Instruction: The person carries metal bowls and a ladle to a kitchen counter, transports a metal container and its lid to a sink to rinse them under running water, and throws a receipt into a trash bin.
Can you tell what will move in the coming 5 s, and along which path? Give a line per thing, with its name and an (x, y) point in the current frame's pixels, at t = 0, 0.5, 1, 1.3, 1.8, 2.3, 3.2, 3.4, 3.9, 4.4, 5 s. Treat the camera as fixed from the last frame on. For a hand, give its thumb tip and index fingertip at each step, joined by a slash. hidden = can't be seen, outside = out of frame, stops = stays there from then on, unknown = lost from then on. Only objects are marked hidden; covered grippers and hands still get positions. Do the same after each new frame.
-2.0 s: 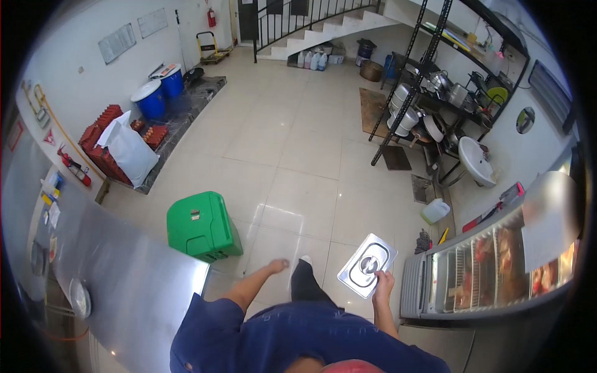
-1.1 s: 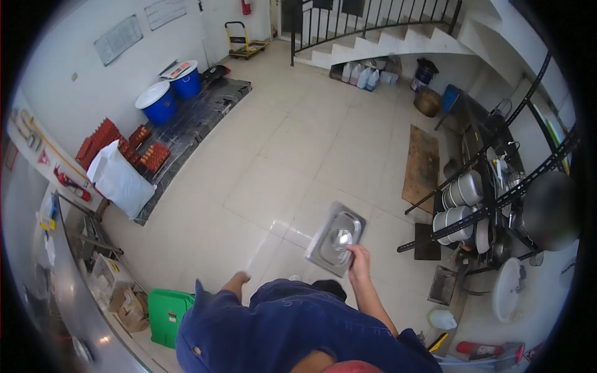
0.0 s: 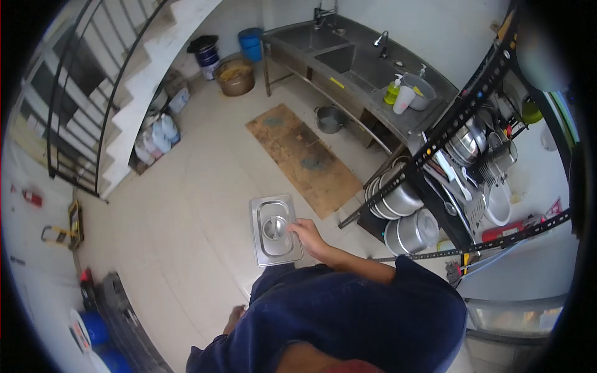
rectangular steel lid: (275, 229) (336, 101) (338, 55) (342, 42) (357, 44) (376, 62) (371, 63) (373, 65) (376, 65) (375, 61) (374, 56)
small rectangular steel container: hidden hidden hidden hidden (351, 45) (362, 65) (362, 83) (364, 79) (365, 83) (358, 76) (362, 58)
left hand: (243, 302)/(244, 305) (293, 105)/(297, 111) (322, 63)/(323, 67) (328, 48)/(328, 49) (345, 47)/(342, 48) (352, 65)/(352, 67) (354, 84)/(351, 85) (361, 85)/(357, 84) (358, 84)/(356, 84) (354, 80)/(352, 82) (362, 60)/(363, 65)
right hand: (289, 226)/(287, 228) (343, 118)/(341, 119) (344, 68)/(342, 70) (348, 54)/(349, 57) (355, 54)/(362, 54) (376, 73)/(378, 74) (375, 76)/(373, 75) (378, 78)/(375, 77) (380, 78)/(377, 77) (379, 74)/(375, 73) (379, 69)/(374, 68)

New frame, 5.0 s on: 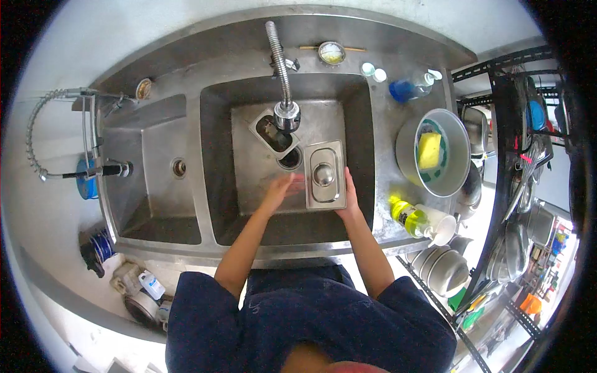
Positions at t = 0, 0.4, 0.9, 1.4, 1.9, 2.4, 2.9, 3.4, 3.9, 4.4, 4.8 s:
rectangular steel lid: (325, 175) (281, 166) (276, 167) (286, 174) (270, 180) (262, 164) stops
flexible faucet with chrome spray head: (287, 116) (287, 116) (287, 116) (287, 116) (261, 107) (265, 107) (266, 108) (266, 108) (278, 106) (278, 106) (256, 114)
chrome faucet lever: (292, 64) (292, 64) (291, 64) (277, 77) stops
left hand: (290, 173)/(299, 176) (262, 180)/(265, 176) (260, 179)/(257, 178) (272, 182)/(269, 179) (260, 187)/(258, 186) (256, 170)/(254, 171) (261, 164)/(261, 163) (273, 157)/(272, 156) (258, 140)/(255, 141) (268, 118)/(276, 113) (246, 165)/(248, 163)
right hand: (347, 170)/(328, 167) (297, 150)/(285, 155) (284, 88)/(281, 78) (294, 122)/(300, 100) (254, 118)/(264, 97) (257, 118)/(268, 97) (258, 118)/(269, 98) (258, 118)/(269, 99) (272, 127)/(280, 111) (299, 116)/(297, 109) (268, 117)/(271, 100)

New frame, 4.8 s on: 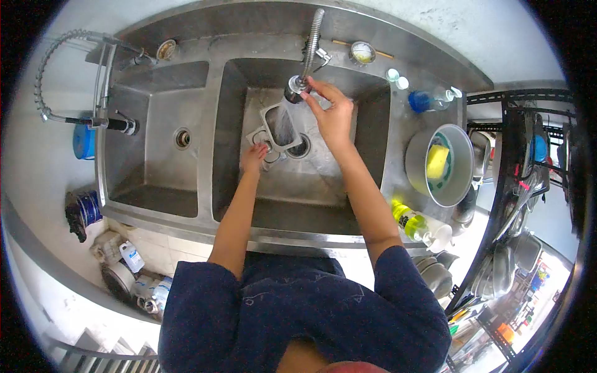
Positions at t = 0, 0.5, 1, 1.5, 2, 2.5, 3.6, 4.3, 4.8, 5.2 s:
left hand: (258, 144)/(260, 143) (256, 165)/(259, 168) (293, 109)/(293, 115) (263, 181)/(256, 170) (291, 184)/(295, 176) (252, 214)/(242, 211) outside outside (446, 364)/(442, 360) (466, 319)/(469, 313)
right hand: (306, 94)/(312, 79) (298, 102)/(296, 99) (319, 105)/(318, 104) (323, 60)/(315, 67) (316, 138)/(324, 143) (266, 250)/(276, 234) outside outside (442, 362)/(442, 356) (469, 323)/(466, 320)

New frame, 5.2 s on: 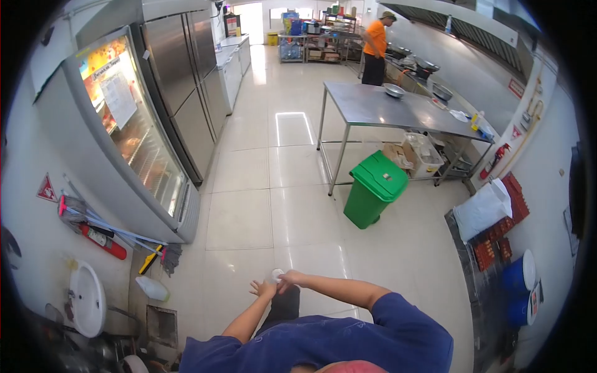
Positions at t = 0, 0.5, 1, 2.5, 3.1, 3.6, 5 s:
left hand: (277, 281)/(263, 279) (256, 219)/(261, 233) (260, 161)/(256, 162) (237, 91)/(238, 91) (239, 71)/(236, 75) (248, 58)/(244, 61) (253, 47)/(250, 50)
right hand: (276, 279)/(276, 285) (278, 205)/(281, 216) (277, 158)/(275, 165) (270, 81)/(272, 82) (249, 66)/(250, 67) (256, 58)/(257, 58) (260, 48)/(260, 50)

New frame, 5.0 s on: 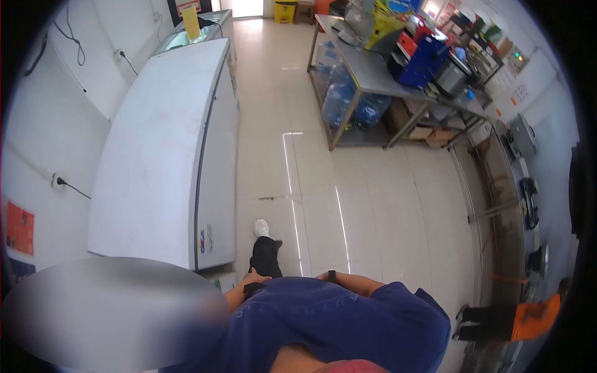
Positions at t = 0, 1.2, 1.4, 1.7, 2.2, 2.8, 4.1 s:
left hand: (271, 278)/(251, 266) (256, 84)/(242, 89) (254, 76)/(247, 80) (249, 57)/(248, 59) (271, 28)/(268, 31) (286, 11)/(284, 16) (333, 5)/(332, 5)
right hand: (309, 286)/(310, 286) (282, 82)/(282, 87) (286, 76)/(286, 77) (275, 42)/(275, 46) (290, 30)/(292, 32) (297, 18)/(296, 20) (352, 16)/(353, 18)

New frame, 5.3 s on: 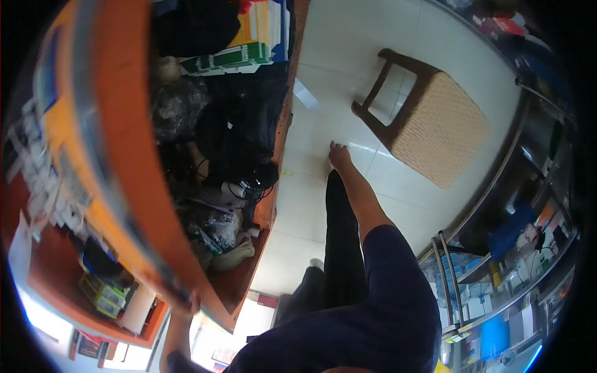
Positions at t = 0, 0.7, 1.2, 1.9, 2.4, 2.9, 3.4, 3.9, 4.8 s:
white paper receipt: (304, 93) (311, 91) (313, 237) (281, 354) (250, 357) (230, 342) (224, 333) (224, 318) hidden
left hand: (191, 278)/(158, 275) (200, 256)/(160, 236) (189, 316)/(176, 308) (290, 355)/(290, 351) (251, 364)/(247, 359) (229, 353)/(228, 349) (222, 343)/(222, 341) (279, 326)/(282, 325) (256, 328)/(257, 325)
right hand: (335, 156)/(335, 152) (313, 123)/(322, 113) (311, 264)/(307, 261) outside (252, 365)/(242, 367) (230, 349)/(226, 349) (222, 340)/(222, 338) (221, 325)/(219, 324) (233, 308)/(231, 305)

